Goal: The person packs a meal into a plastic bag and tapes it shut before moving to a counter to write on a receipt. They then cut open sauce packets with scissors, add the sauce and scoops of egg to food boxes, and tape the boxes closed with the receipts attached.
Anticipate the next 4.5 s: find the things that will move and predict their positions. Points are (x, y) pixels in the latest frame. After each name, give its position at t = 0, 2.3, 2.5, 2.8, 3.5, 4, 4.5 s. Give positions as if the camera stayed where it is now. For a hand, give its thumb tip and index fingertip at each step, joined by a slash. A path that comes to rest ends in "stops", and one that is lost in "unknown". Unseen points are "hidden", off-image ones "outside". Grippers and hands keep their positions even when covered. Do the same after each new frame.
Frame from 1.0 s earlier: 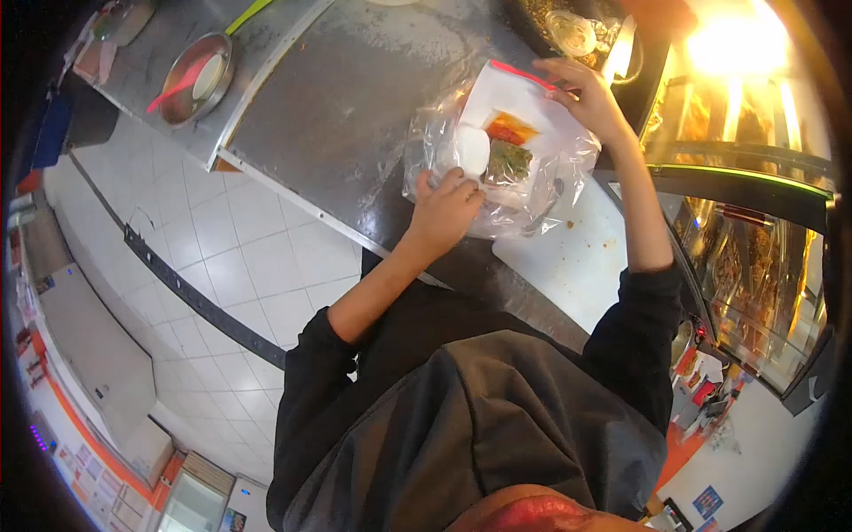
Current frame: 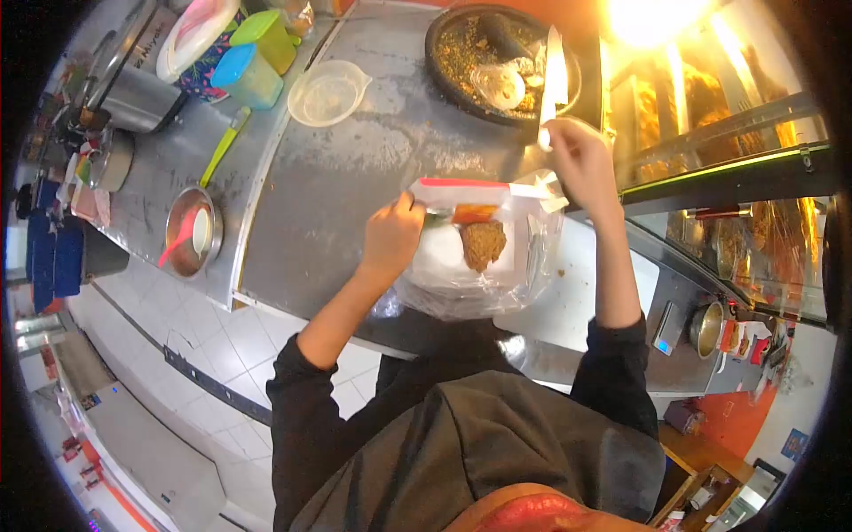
dark stone pestle: (503, 43) (514, 49) (548, 104) (498, 237) (491, 236) (472, 264) (516, 50)
left hand: (420, 217)/(419, 215) (379, 285)/(388, 277) (449, 243)/(458, 230) (427, 250)/(440, 231) (365, 288)/(376, 269) (371, 288)/(379, 271) (341, 298)/(343, 279)
right hand: (552, 134)/(548, 125) (502, 33)/(498, 36) (546, 88)/(520, 72) (538, 261)/(515, 205) (482, 229)/(486, 215) (492, 237)/(496, 210) (520, 82)/(511, 75)

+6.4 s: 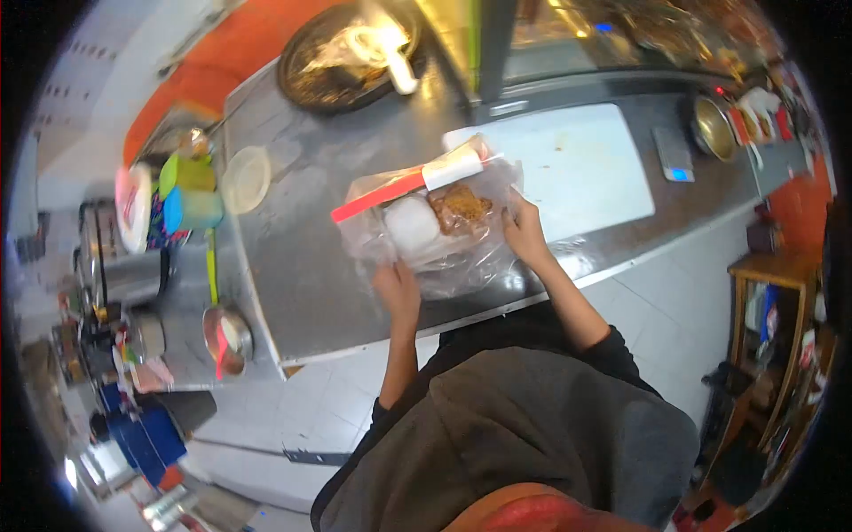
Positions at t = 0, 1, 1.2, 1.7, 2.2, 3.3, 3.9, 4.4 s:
red and white meal box: (426, 210) (778, 213) (789, 204) (792, 162) (800, 140) (791, 144) stops
clear plastic carrier bag: (437, 239) (778, 224) (789, 214) (795, 172) (804, 154) stops
left hand: (403, 257)/(403, 260) (776, 201)/(775, 196) (788, 196)/(786, 191) (795, 169)/(792, 158) (803, 150)/(804, 143) (793, 144)/(790, 135) (788, 133)/(784, 131) (790, 141)/(789, 139)
right hand: (506, 211)/(500, 192) (781, 250)/(782, 241) (795, 239)/(795, 231) (799, 183)/(798, 181) (804, 148)/(804, 144) (799, 150)/(800, 143) (796, 141)/(793, 138) (796, 148)/(794, 142)

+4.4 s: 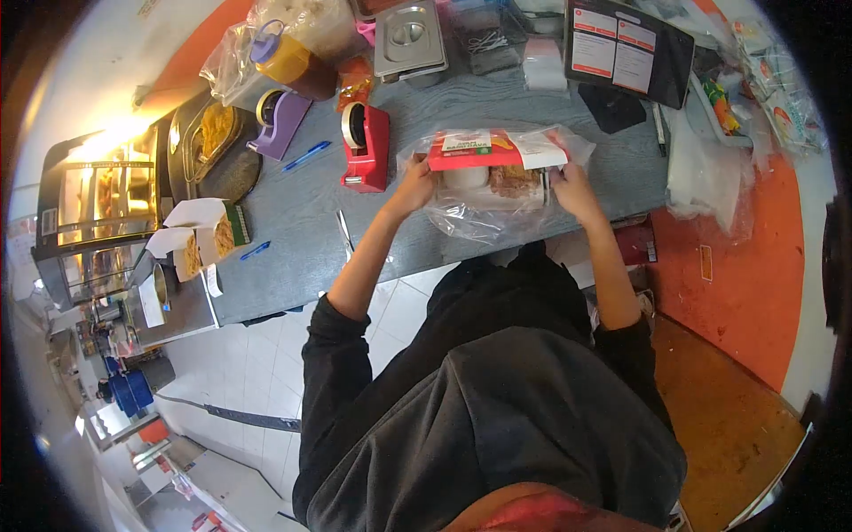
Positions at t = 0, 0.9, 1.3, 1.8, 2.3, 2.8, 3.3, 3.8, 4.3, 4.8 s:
left hand: (445, 165)/(454, 154) (447, 195)/(441, 159) (440, 203)/(446, 172) (447, 203)/(450, 174) (443, 208)/(443, 187) (341, 174)/(354, 179) (358, 203)/(368, 200) (484, 212)/(482, 204) (490, 214)/(485, 183) (411, 204)/(417, 168)
right hand: (549, 162)/(551, 140) (534, 200)/(544, 174) (528, 202)/(539, 180) (527, 203)/(542, 173) (503, 208)/(501, 195) (507, 208)/(500, 189) (508, 205)/(497, 191) (511, 204)/(498, 184) (516, 199)/(499, 164) (572, 194)/(594, 147)

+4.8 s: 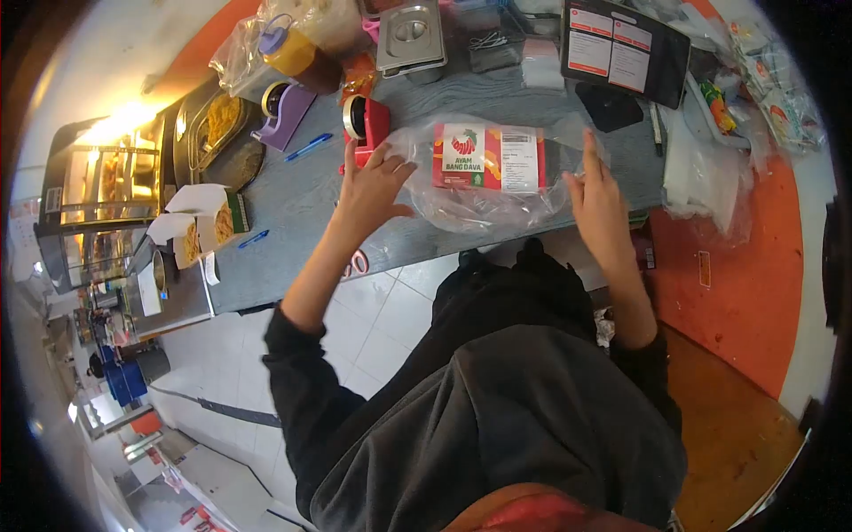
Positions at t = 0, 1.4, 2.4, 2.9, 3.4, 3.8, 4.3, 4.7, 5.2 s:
red and white meal box: (489, 157) (481, 163) (494, 141) (497, 143) (492, 152) (495, 162) (506, 160) (525, 162) (525, 162)
clear plastic carrier bag: (489, 184) (485, 154) (498, 148) (506, 147) (496, 131) (489, 149) (527, 139) (512, 143) (524, 131)
left hand: (405, 190)/(412, 154) (493, 123)/(497, 123) (520, 168)/(510, 128) (515, 165)/(509, 139) (532, 172)/(519, 163) (518, 156)/(513, 116) (551, 150)/(509, 99) (453, 245)/(453, 217) (490, 67)/(496, 35)
right hand: (564, 181)/(585, 135) (537, 176)/(522, 109) (549, 176)/(554, 149) (562, 135)/(550, 131) (515, 51)/(502, 50) (472, 41)/(459, 58) (604, 43)/(565, 50) (555, 13)/(557, 35) (548, 104)/(537, 53)

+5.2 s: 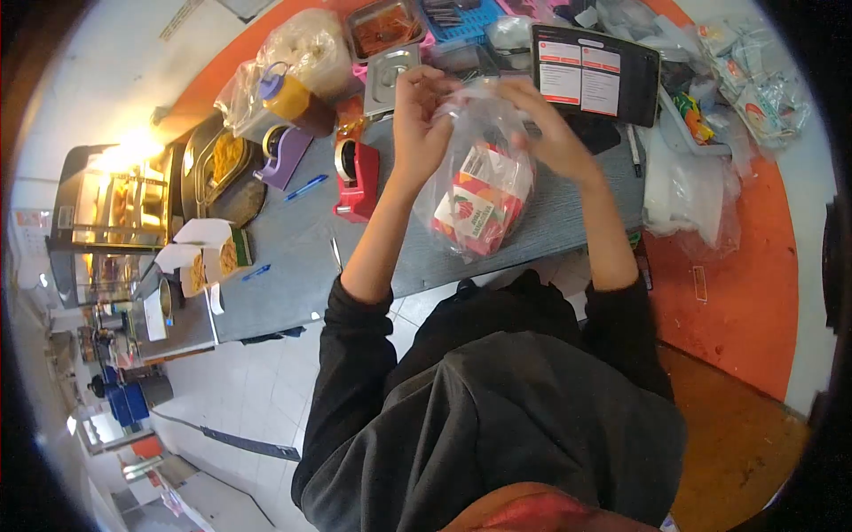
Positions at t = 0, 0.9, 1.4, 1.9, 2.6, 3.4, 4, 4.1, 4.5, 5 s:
red and white meal box: (483, 199) (483, 190) (488, 191) (478, 175) (435, 202) (424, 199) (418, 211) stops
clear plastic carrier bag: (479, 170) (499, 188) (517, 177) (443, 176) (446, 197) (431, 211) (416, 194) (409, 185) stops
small white tie: hidden hidden hidden hidden hidden (455, 56) (470, 203) (454, 207) (419, 199) (423, 204)
left hand: (448, 114)/(449, 85) (568, 236)/(576, 224) (468, 224)/(447, 161) (466, 173)/(435, 150) (459, 214)/(434, 184) (440, 225)/(429, 209) (430, 213)/(425, 205) (432, 200)/(421, 193) (428, 202)/(407, 184) (418, 204)/(397, 193)
right hand: (499, 143)/(489, 96) (480, 207)/(519, 167) (482, 165)/(490, 149) (525, 230)/(516, 217) (501, 164)/(510, 181) (458, 48)/(459, 44) (459, 202)/(460, 192) (452, 206)/(452, 198) (426, 202)/(425, 194) (431, 209)/(429, 201)

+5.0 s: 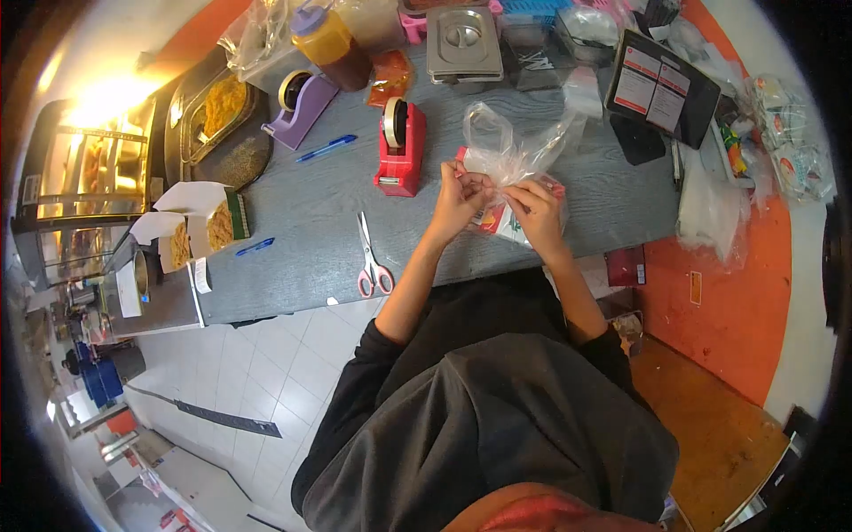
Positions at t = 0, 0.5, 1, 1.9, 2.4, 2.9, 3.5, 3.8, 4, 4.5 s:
red and white meal box: (506, 199) (507, 203) (497, 195) (486, 205) (480, 225) (582, 447) (546, 503) (565, 521) hidden hidden
clear plastic carrier bag: (514, 176) (507, 174) (497, 172) (485, 176) (496, 209) (589, 460) (540, 513) (555, 531) hidden hidden
left hand: (489, 189)/(467, 172) (487, 195)/(469, 178) (490, 209)/(491, 201) (386, 243)/(368, 227) (384, 174)/(380, 164) (391, 193)/(387, 181) (601, 299)/(606, 295) (543, 323)/(549, 313) (462, 335)/(461, 326) (193, 287)/(186, 284)
right hand: (508, 198)/(507, 189) (502, 201)/(504, 195) (502, 208)/(506, 203) (495, 186)/(514, 162) (526, 211)/(540, 221) (592, 466)/(581, 469) (531, 515)/(523, 519) (587, 489)/(581, 492) (582, 371)/(602, 374) (302, 245)/(305, 227)

